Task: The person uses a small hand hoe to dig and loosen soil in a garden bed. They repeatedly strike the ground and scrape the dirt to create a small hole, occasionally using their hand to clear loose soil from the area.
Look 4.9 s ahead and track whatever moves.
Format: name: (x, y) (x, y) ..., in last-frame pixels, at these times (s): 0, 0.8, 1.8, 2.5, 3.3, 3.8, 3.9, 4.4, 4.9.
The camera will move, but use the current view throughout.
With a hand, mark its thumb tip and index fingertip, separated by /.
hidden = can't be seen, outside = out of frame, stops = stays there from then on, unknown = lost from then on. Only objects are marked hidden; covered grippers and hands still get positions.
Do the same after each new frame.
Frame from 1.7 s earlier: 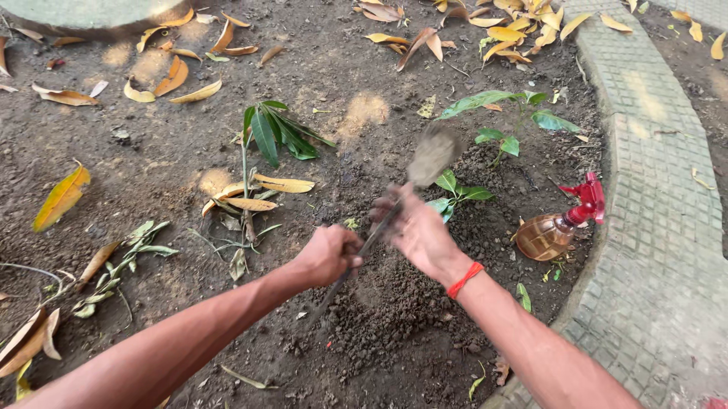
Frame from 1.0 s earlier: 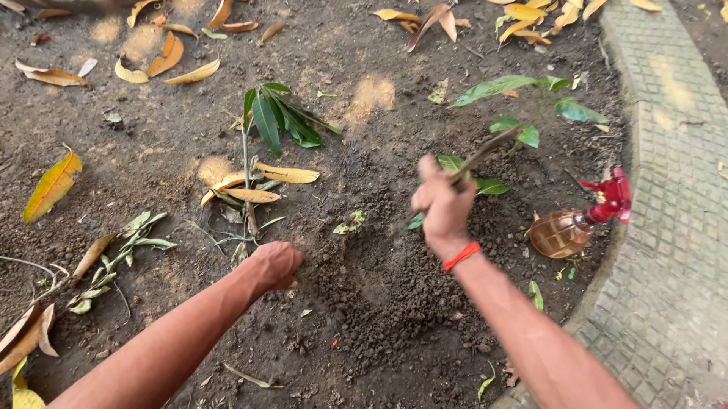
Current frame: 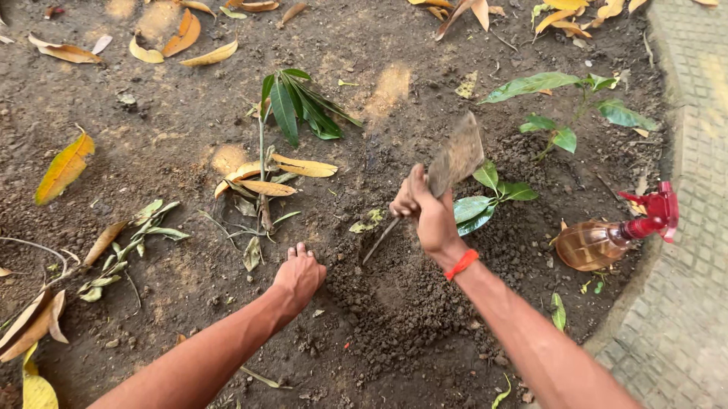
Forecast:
small metal hand hoe: (432, 184) (439, 206) (474, 203) (414, 217) (462, 222) (461, 323) (471, 322) (508, 268) (487, 287)
left hand: (304, 265)/(308, 257) (305, 274)/(308, 270) (304, 266)/(308, 258) (306, 268)/(306, 255) (303, 282)/(308, 264) (308, 286)/(312, 257) (300, 299)/(305, 254) (338, 306)/(301, 258) (338, 304)/(300, 258)
right hand: (421, 168)/(420, 200) (423, 190)/(417, 217) (462, 189)/(447, 221) (396, 203)/(394, 235) (439, 219)/(450, 243) (429, 302)/(433, 325) (449, 301)/(450, 325) (492, 239)/(485, 271) (478, 256)/(464, 288)

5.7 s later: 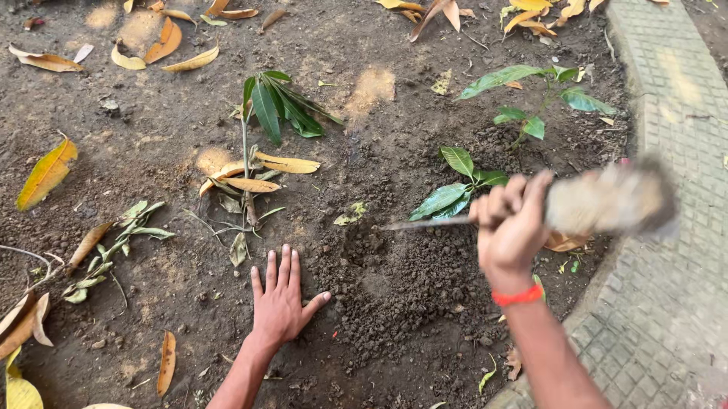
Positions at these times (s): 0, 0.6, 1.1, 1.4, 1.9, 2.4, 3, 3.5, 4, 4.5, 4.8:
small metal hand hoe: (548, 209) (529, 239) (491, 243) (517, 236) (486, 230) (530, 207) (517, 276) (542, 205) (503, 200) (515, 246) (539, 165)
left hand: (327, 293)/(290, 250) (332, 291)/(292, 245) (331, 299)/(298, 242) stops
right hand: (556, 179)/(519, 208) (536, 213)/(506, 236) (485, 213)/(466, 238) (519, 210)/(494, 232) (491, 200)/(469, 228) (533, 187)/(509, 216) (522, 253)/(501, 269) (554, 181)/(519, 206) (489, 178)/(486, 205) (516, 219)/(496, 249) (538, 151)/(513, 187)

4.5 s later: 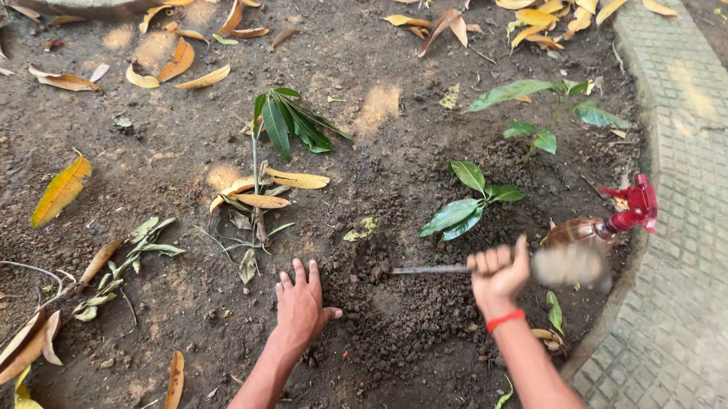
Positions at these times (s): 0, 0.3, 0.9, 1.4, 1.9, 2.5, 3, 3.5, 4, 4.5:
small metal hand hoe: (528, 267) (553, 187) (493, 203) (514, 191) (462, 192) (443, 209) (439, 202) (432, 238) (520, 235) (519, 261)
right hand: (529, 239)/(509, 269) (551, 172)/(526, 208) (486, 187)/(464, 218) (520, 179)/(495, 204) (445, 169)/(441, 206) (439, 183)/(434, 211) (424, 180)/(419, 208) (418, 206)/(421, 236) (517, 207)/(508, 234) (516, 229)/(507, 255)

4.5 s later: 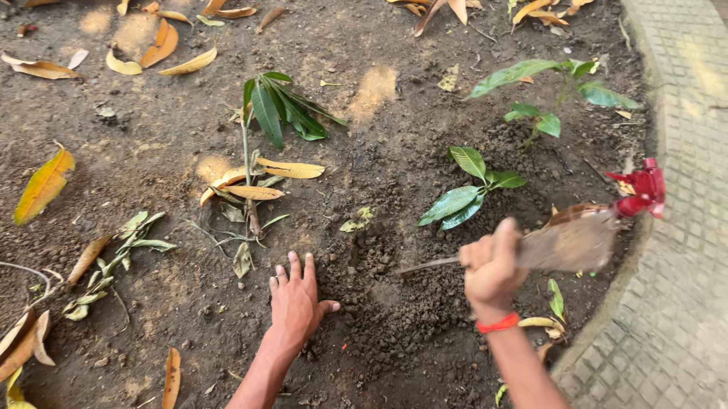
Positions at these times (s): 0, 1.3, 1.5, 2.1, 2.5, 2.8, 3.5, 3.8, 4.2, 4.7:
small metal hand hoe: (519, 252) (573, 259) (576, 211) (558, 243) (566, 203) (504, 206) (566, 253) (495, 243) (509, 276) (492, 281)
right hand: (516, 220)/(507, 247) (584, 232)/(547, 261) (580, 183)/(544, 218) (562, 216)/(540, 242) (564, 174)/(543, 213) (498, 184)/(483, 216) (569, 219)/(545, 254) (476, 219)/(478, 252) (493, 254)/(489, 285) (480, 267)/(479, 293)

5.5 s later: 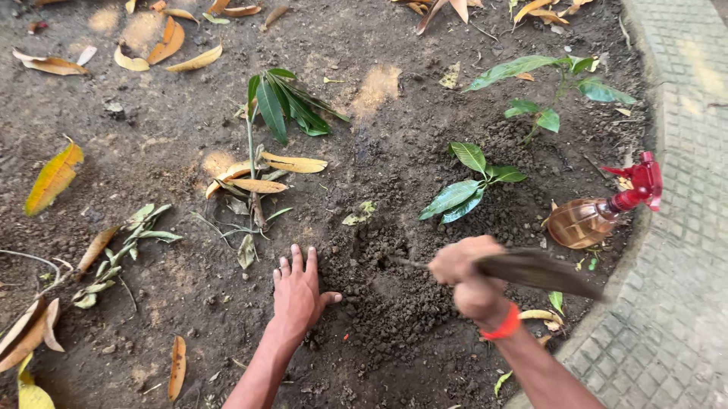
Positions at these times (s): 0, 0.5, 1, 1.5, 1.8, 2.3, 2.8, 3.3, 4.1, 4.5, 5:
small metal hand hoe: (482, 266) (444, 304) (373, 310) (417, 259) (448, 236) (525, 195) (490, 168) (484, 116) (444, 91) (425, 129) (454, 174)
right hand: (461, 261)/(469, 285) (416, 287)/(427, 308) (345, 303)/(355, 304) (394, 254)/(397, 271) (425, 217)/(431, 246) (517, 164)/(505, 202) (471, 146)/(476, 180) (464, 100)/(470, 131) (423, 84)/(442, 109) (402, 122)/(416, 152) (430, 158)/(435, 188)

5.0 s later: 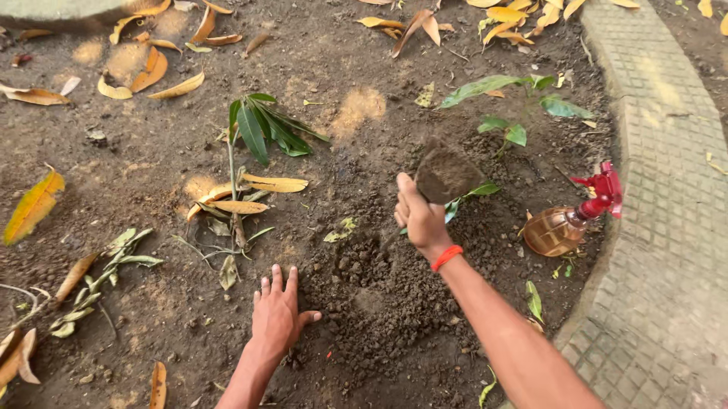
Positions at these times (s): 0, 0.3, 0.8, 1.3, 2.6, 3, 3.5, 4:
small metal hand hoe: (430, 191) (456, 193) (460, 199) (428, 178) (238, 158) (242, 172) (230, 183) (231, 201)
left hand: (319, 317)/(289, 265) (320, 317)/(290, 265) (320, 316)/(290, 264) (352, 277)/(325, 225) (271, 189)/(277, 185) (275, 195)/(278, 193) (269, 203)/(273, 199) (270, 214)/(273, 210)
right hand: (405, 176)/(412, 204) (449, 167)/(440, 197) (445, 177)/(445, 210) (407, 159)/(413, 190) (332, 266)/(363, 243) (335, 267)/(347, 252) (344, 298)/(352, 286) (352, 273)/(369, 248)

